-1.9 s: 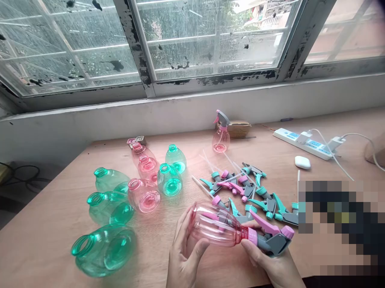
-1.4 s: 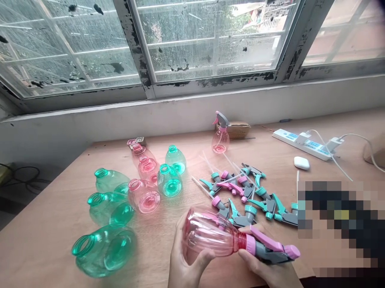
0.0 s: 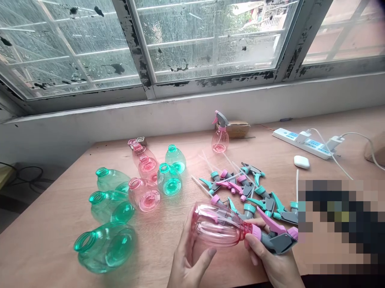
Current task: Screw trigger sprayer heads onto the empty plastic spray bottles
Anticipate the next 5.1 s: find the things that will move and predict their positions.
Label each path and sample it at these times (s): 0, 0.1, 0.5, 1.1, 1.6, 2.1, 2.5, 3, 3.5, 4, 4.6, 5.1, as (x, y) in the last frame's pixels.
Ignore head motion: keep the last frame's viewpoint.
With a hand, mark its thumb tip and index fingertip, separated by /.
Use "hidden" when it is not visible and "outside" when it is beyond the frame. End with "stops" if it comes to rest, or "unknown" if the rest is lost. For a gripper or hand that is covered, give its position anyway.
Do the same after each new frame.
left hand: (211, 243)/(195, 210) (211, 244)/(193, 210) (213, 245)/(195, 210) (212, 244)/(194, 212) (215, 248)/(191, 210) (211, 244)/(193, 210) (214, 248)/(193, 210) (216, 250)/(196, 210) (214, 244)/(194, 211) (214, 250)/(194, 210) stops
right hand: (244, 233)/(244, 221) (244, 232)/(243, 222) (242, 236)/(240, 225) (244, 236)/(241, 226) (243, 239)/(242, 227) (242, 239)/(239, 228) (242, 237)/(239, 225) (243, 236)/(242, 223) (243, 236)/(241, 222) (247, 235)/(243, 222) (247, 234)/(244, 223) (242, 239)/(239, 227)

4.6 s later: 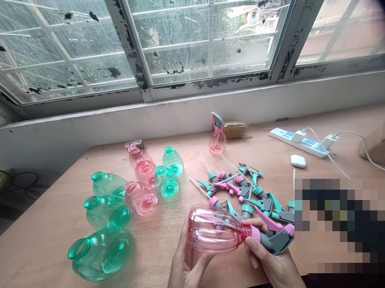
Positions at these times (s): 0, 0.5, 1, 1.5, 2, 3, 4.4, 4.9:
pink transparent plastic bottle: (215, 231) (212, 230) (210, 233) (210, 233) (210, 230) (211, 227) stops
pink and grey trigger sprayer head: (275, 240) (270, 242) (268, 243) (269, 244) (270, 244) (270, 242) (267, 243) (266, 244)
left hand: (212, 249)/(192, 213) (213, 251)/(190, 213) (211, 251)/(189, 213) (211, 252)/(190, 212) (209, 252)/(191, 212) (209, 245)/(190, 214) stops
right hand: (246, 236)/(243, 225) (241, 241)/(238, 229) (240, 242)/(237, 232) (239, 243)/(237, 232) (240, 243)/(238, 231) (241, 240)/(237, 227) (238, 241)/(234, 228) (237, 243)/(234, 228)

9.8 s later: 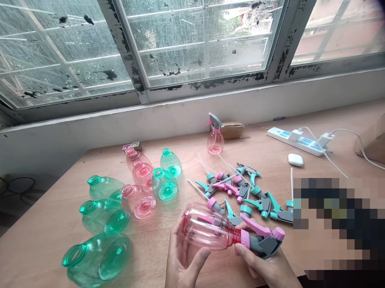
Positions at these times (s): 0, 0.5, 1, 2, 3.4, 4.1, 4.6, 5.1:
left hand: (203, 243)/(185, 216) (203, 244)/(185, 215) (206, 246)/(187, 216) (198, 237)/(187, 213) (204, 241)/(190, 213) (205, 245)/(188, 215) (203, 241)/(187, 216) (201, 238)/(187, 213)

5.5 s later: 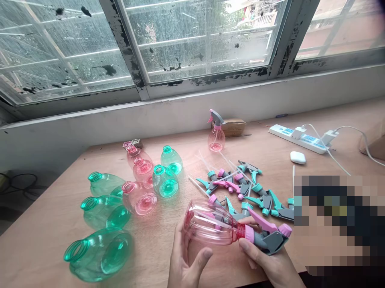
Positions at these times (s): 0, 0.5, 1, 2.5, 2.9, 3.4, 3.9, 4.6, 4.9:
left hand: (205, 242)/(189, 214) (205, 237)/(190, 208) (200, 235)/(188, 211) (209, 241)/(191, 211) (205, 238)/(191, 214) (208, 242)/(192, 214) (208, 242)/(192, 214) (204, 238)/(189, 213) (203, 241)/(190, 214)

